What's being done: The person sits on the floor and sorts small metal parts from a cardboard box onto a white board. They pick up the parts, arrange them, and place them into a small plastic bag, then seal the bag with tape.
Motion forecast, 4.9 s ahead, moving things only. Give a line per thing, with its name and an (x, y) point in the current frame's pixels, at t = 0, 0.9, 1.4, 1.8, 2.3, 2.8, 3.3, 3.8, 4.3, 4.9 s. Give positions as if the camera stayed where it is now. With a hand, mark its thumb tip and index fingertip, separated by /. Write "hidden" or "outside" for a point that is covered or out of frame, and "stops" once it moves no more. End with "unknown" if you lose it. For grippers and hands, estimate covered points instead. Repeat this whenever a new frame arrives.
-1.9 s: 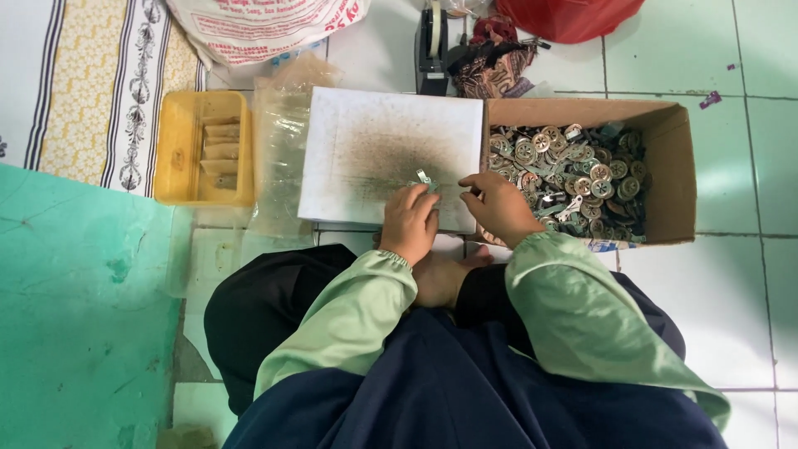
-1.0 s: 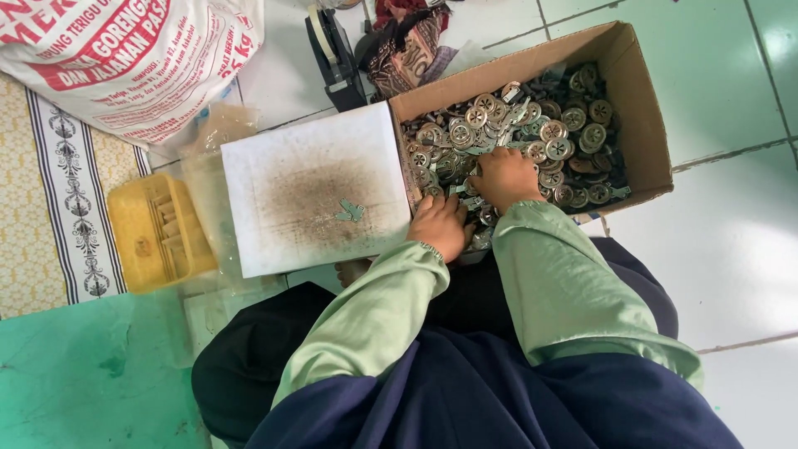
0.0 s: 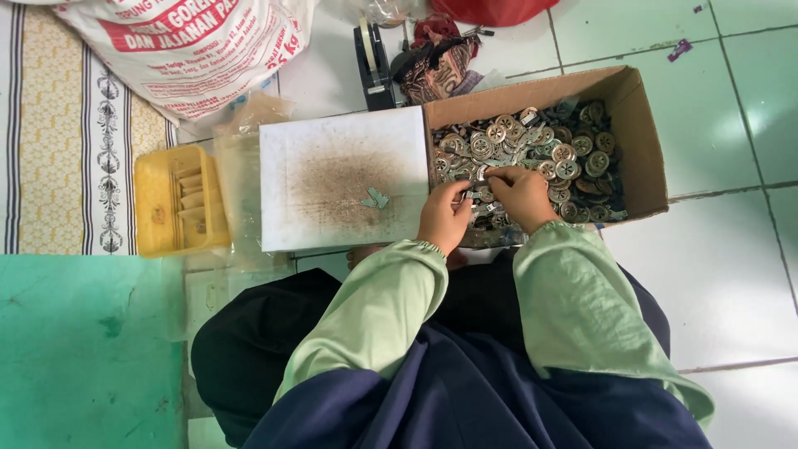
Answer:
small flat metal clip: (466, 193) (375, 197) (367, 203) (366, 199) (366, 199) (366, 199) (366, 199) (366, 199) (366, 199) hidden
small flat metal clip: (484, 178) (370, 192) (372, 194) (375, 194) (375, 194) (375, 194) (375, 194) (375, 194) (375, 194) hidden
small flat metal clip: hidden hidden hidden hidden hidden hidden hidden hidden (457, 228) (354, 210)
small flat metal clip: hidden hidden hidden hidden hidden hidden hidden hidden (462, 185) (375, 206)
left hand: (471, 202)/(468, 183) (363, 200)/(365, 194) (348, 206)/(350, 198) (445, 242)/(447, 236) (490, 231)/(472, 220) (490, 233)/(471, 224) (489, 234)/(468, 228) (490, 234)/(467, 228) (459, 246)/(457, 237) (363, 233)/(360, 219)
right hand: (495, 183)/(488, 177) (376, 194)/(374, 185) (387, 194)/(378, 187) (481, 189)/(469, 181) (502, 187)/(494, 184) (476, 196)/(471, 197) (483, 198)/(478, 198) (485, 187)/(479, 187) (470, 198)/(463, 179) (382, 218)/(370, 199)

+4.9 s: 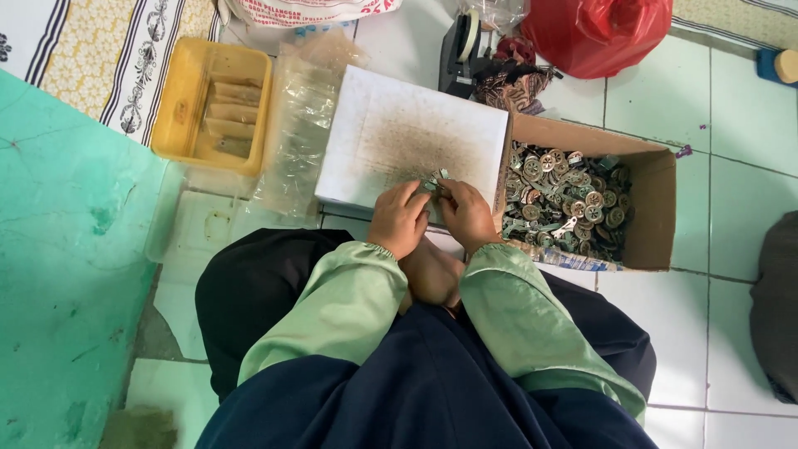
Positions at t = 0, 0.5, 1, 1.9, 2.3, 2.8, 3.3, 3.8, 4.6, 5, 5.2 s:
thin dark metal piece: hidden hidden hidden hidden hidden hidden hidden (542, 212) (457, 238) hidden hidden
left hand: (427, 211)/(428, 196) (432, 216)/(438, 198) (473, 252)/(474, 236) (516, 248)/(499, 243) (523, 248)/(502, 244) (520, 249)/(501, 244) (518, 250)/(501, 243) (530, 234)/(531, 225) (451, 241)/(454, 236) (519, 233)/(525, 228) (525, 212)/(536, 206)
right hand: (443, 202)/(440, 180) (449, 203)/(450, 192) (478, 242)/(473, 226) (525, 216)/(522, 213) (552, 206)/(545, 202) (545, 224)/(538, 216) (547, 224)/(539, 221) (552, 218)/(548, 211) (459, 247)/(457, 237) (556, 217)/(551, 208) (532, 213)/(525, 207)

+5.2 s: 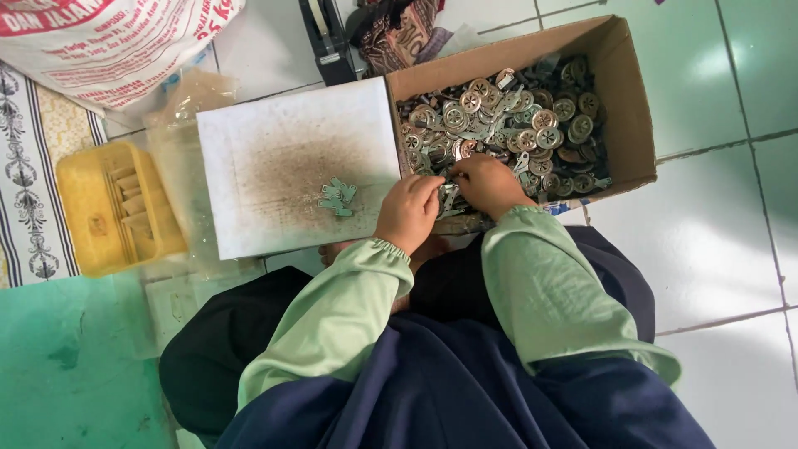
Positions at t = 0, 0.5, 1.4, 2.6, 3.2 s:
thin dark metal strip: hidden hidden (390, 211) (353, 196) hidden
left hand: (433, 190)/(441, 180) (414, 203)/(423, 198) (354, 239)/(351, 231) (321, 218)/(320, 212) (324, 218)/(326, 208)
right hand: (459, 175)/(453, 171) (444, 182)/(441, 175) (393, 216)/(390, 207) (360, 202)/(354, 189) (354, 207)/(353, 189)

